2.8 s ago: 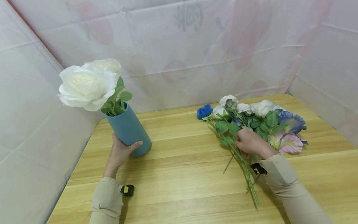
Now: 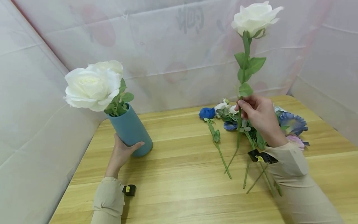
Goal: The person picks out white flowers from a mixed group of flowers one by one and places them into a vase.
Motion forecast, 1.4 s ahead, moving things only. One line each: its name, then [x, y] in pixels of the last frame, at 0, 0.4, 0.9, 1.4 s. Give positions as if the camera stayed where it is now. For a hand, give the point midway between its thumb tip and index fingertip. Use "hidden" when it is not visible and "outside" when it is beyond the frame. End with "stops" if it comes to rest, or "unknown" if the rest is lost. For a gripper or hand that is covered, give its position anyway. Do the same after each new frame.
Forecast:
single white rose: [246, 72] [243, 67] [239, 62] [231, 56]
right hand: [241, 101] [237, 98] [232, 93] [224, 88]

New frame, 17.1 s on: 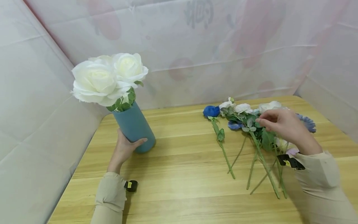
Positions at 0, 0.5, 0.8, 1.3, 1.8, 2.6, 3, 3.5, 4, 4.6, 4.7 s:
white rose spray with bud: [251, 129] [251, 129] [251, 129] [251, 129] [251, 129] [251, 127] [252, 126] [254, 124] [256, 120] [258, 113] [258, 113]
right hand: [261, 121] [264, 140] [267, 146] [265, 152] [262, 154] [263, 149] [263, 147] [263, 144] [265, 141] [265, 136] [264, 135]

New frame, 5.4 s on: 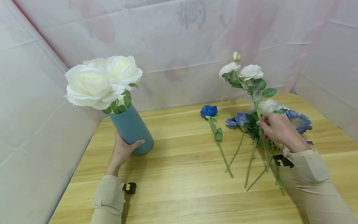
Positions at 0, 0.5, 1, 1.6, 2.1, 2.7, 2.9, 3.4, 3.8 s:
white rose spray with bud: [255, 100] [252, 97] [259, 87] [264, 78] [272, 65] [274, 57] [274, 54] [259, 47] [251, 46]
right hand: [263, 126] [265, 117] [266, 112] [267, 106] [268, 95] [263, 86] [262, 84] [248, 78] [239, 78]

